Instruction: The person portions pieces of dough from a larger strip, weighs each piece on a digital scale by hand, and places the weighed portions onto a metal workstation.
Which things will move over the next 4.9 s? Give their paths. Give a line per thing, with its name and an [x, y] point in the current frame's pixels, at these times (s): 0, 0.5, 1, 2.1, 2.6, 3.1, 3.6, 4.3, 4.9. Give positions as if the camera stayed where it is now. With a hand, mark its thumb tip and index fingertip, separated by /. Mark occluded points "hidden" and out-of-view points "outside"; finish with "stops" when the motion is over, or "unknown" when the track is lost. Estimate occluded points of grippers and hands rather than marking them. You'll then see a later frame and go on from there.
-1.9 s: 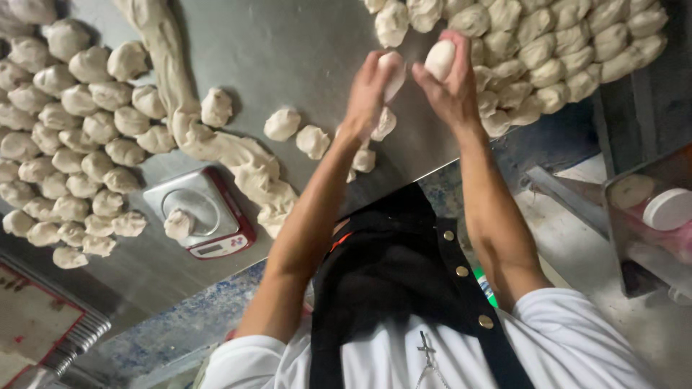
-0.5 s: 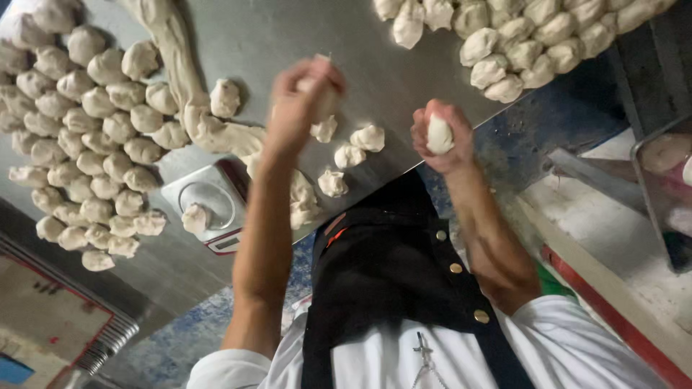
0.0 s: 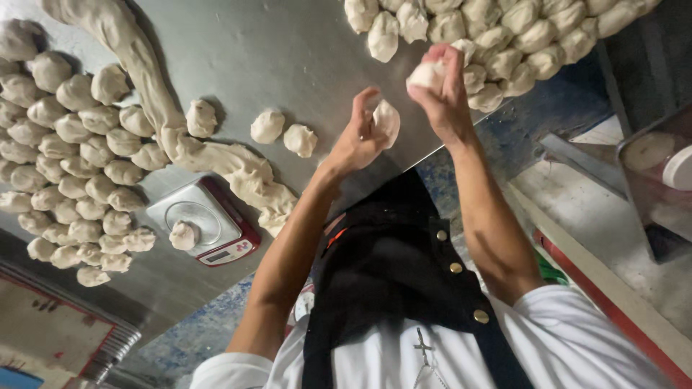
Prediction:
dough piece: [427, 76] [436, 37] hidden hidden hidden hidden hidden hidden hidden
dough piece: [385, 122] [392, 98] [418, 54] hidden hidden hidden hidden hidden hidden
dough piece: [267, 126] [267, 126] [287, 96] [428, 65] hidden hidden hidden hidden hidden
dough piece: [301, 139] [301, 139] [301, 139] [333, 180] [432, 119] [454, 123] [454, 123] hidden hidden
dough piece: [351, 158] [351, 158] [351, 158] [351, 158] [351, 158] [380, 135] [415, 107] hidden hidden
dough piece: [337, 164] [337, 164] [337, 164] [337, 164] [330, 179] [263, 224] [324, 203] [434, 101] hidden
dough piece: [321, 192] [321, 192] [321, 192] [321, 192] [321, 192] [321, 192] [330, 190] [345, 187] [473, 127]
left hand: [390, 137]/[379, 92] [397, 92]/[392, 82] [292, 98]/[285, 85] [325, 170]/[335, 152] [338, 199]/[322, 180] [253, 217]/[270, 228] [337, 213]/[339, 204] [343, 227]/[341, 207] [203, 132]/[197, 113]
right hand: [420, 87]/[432, 56] [429, 65]/[441, 37] [402, 63]/[430, 34] [412, 110]/[432, 86] [432, 117]/[465, 95] [328, 139]/[329, 131] [395, 124]/[423, 93] [397, 145]/[422, 117] [462, 143]/[490, 121]

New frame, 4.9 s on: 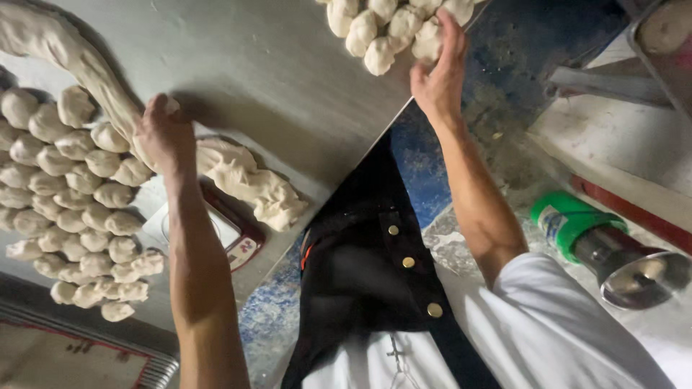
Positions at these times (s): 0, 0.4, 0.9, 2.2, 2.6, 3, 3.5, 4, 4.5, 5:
long dough strip: [128, 121] [128, 121] [128, 121] [177, 146] [142, 189] [188, 179] [158, 329] [240, 244] [225, 266] [195, 278]
red digital scale: [222, 229] [222, 229] [222, 229] [156, 245] [123, 226] stops
dough piece: [428, 40] [413, 51] hidden hidden hidden hidden hidden hidden hidden hidden
dough piece: [169, 107] [238, 101] [367, 90] hidden hidden hidden hidden hidden hidden hidden
left hand: [174, 117]/[165, 100] [268, 109]/[265, 107] [256, 163]/[245, 148] [194, 212]/[158, 215] [207, 252]/[167, 235] [87, 299]/[71, 298] outside [143, 297]/[146, 287] [223, 251]/[217, 237] [174, 303]/[140, 292]
right hand: [421, 57]/[439, 21] [406, 64]/[423, 29] [399, 69]/[415, 24] outside [184, 224]/[142, 198] [189, 91]/[157, 63] [199, 213]/[184, 198] [221, 233]/[196, 221] [241, 145]/[259, 133] [209, 232]/[189, 212]

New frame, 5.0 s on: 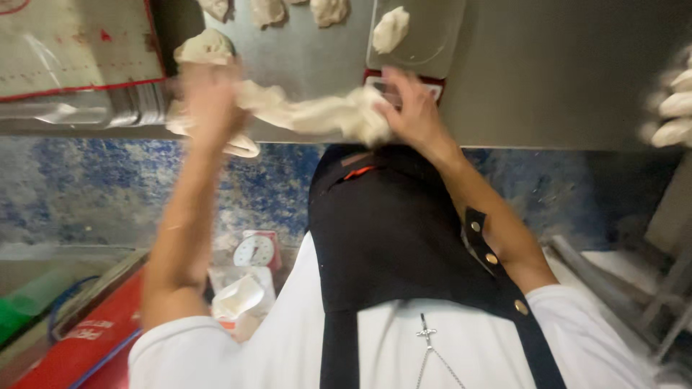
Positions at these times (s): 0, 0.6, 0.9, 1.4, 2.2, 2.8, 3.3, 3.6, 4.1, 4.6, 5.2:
long dough strip: [276, 110] [234, 81] [224, 82] [219, 61] [224, 54] [220, 57] [239, 60] [236, 61] [225, 61] [220, 50] [227, 42]
red digital scale: [413, 45] [431, 22] outside stops
left hand: [249, 108]/[240, 65] [350, 115]/[352, 66] [343, 83]/[346, 72] [362, 94]/[358, 64] [352, 93]/[360, 71] [350, 60]/[351, 60] [366, 97]/[359, 100] [364, 106]/[361, 89] [344, 34]/[345, 48] [349, 64]/[353, 57] [361, 63]/[363, 57]
right hand: [378, 105]/[388, 75] [445, 24]/outside [436, 16]/outside [349, 48]/[360, 47] [360, 69]/[365, 65] [398, 36]/outside [367, 95]/[373, 87] [368, 93]/[369, 94] [371, 49]/[377, 19] [359, 56]/[353, 63] [360, 66]/[366, 56]

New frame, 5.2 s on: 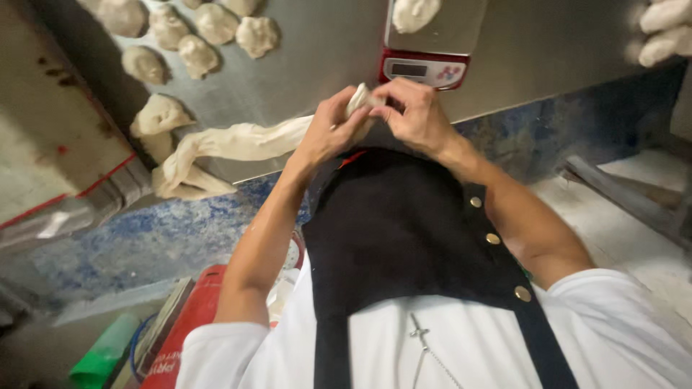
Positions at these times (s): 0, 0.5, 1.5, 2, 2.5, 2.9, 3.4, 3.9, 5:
long dough strip: [240, 142] [245, 148] [242, 158] [244, 145] [234, 155] [237, 149] [222, 138] [239, 143] [233, 147]
dough piece: [415, 13] [415, 13] [415, 13] outside hidden hidden hidden hidden hidden
dough piece: hidden hidden hidden hidden hidden hidden [346, 121] [417, 8] [417, 8]
left hand: [372, 110]/[370, 102] [372, 100]/[366, 95] [372, 138]/[378, 122] [359, 110]/[335, 58] [337, 99]/[340, 86] [369, 107]/[348, 48] [343, 68]/[339, 57] [360, 127]/[358, 106] [364, 106]/[368, 114]
right hand: [372, 112]/[374, 100] [460, 79]/[455, 84] [387, 129]/[385, 129] [379, 24]/outside unknown

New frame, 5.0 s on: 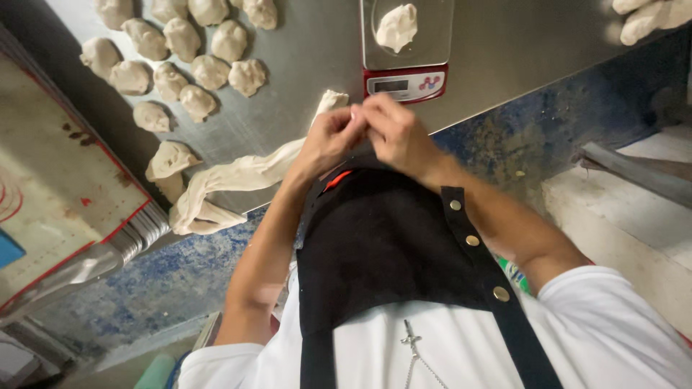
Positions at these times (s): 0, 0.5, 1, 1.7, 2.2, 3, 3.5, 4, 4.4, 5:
long dough strip: [243, 173] [239, 178] [255, 221] [233, 173] [238, 173] [235, 165] [237, 165] [248, 172] stops
dough piece: [397, 27] [397, 27] [500, 5] outside outside outside outside outside outside hidden
dough piece: hidden hidden hidden hidden [370, 178] [426, 7] [426, 7] [418, 14] [414, 19] [443, 24]
left hand: [360, 117]/[366, 124] [342, 122]/[340, 113] [344, 174]/[340, 173] [355, 121]/[354, 102] [347, 96]/[348, 91] [355, 138]/[350, 122] [347, 119]/[342, 85] [421, 60]/[423, 17] [419, 34]/[425, 23] [442, 110]/[430, 133]
right hand: [371, 125]/[357, 111] [383, 104]/[387, 86] [498, 6]/[490, 9] [342, 99]/[341, 94] [353, 134]/[347, 142] [356, 125]/[358, 123] [450, 27]/[448, 12] [427, 46]/[426, 37] [431, 52]/[431, 20] [468, 113]/[473, 94]

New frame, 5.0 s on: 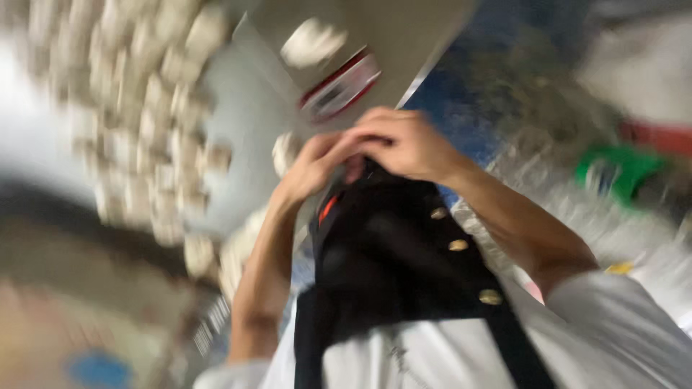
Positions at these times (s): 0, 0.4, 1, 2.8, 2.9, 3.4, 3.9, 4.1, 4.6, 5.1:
long dough strip: [247, 238] [247, 238] [247, 238] [269, 242] [270, 241] [266, 240] [266, 242] [264, 244] [269, 242] [262, 244]
dough piece: hidden hidden hidden hidden hidden [318, 163] [292, 107] [279, 78] [279, 78] hidden
left hand: [347, 141]/[356, 158] [363, 165]/[370, 180] [304, 170]/[320, 172] [301, 176]/[285, 168] [299, 175]/[290, 167] [316, 157]/[301, 149] [306, 172]/[297, 164] [314, 181]/[304, 174] [315, 175]/[314, 173] [295, 168]/[298, 166]
right hand: [354, 146]/[347, 128] [370, 172]/[368, 169] [321, 143]/[316, 134] unknown

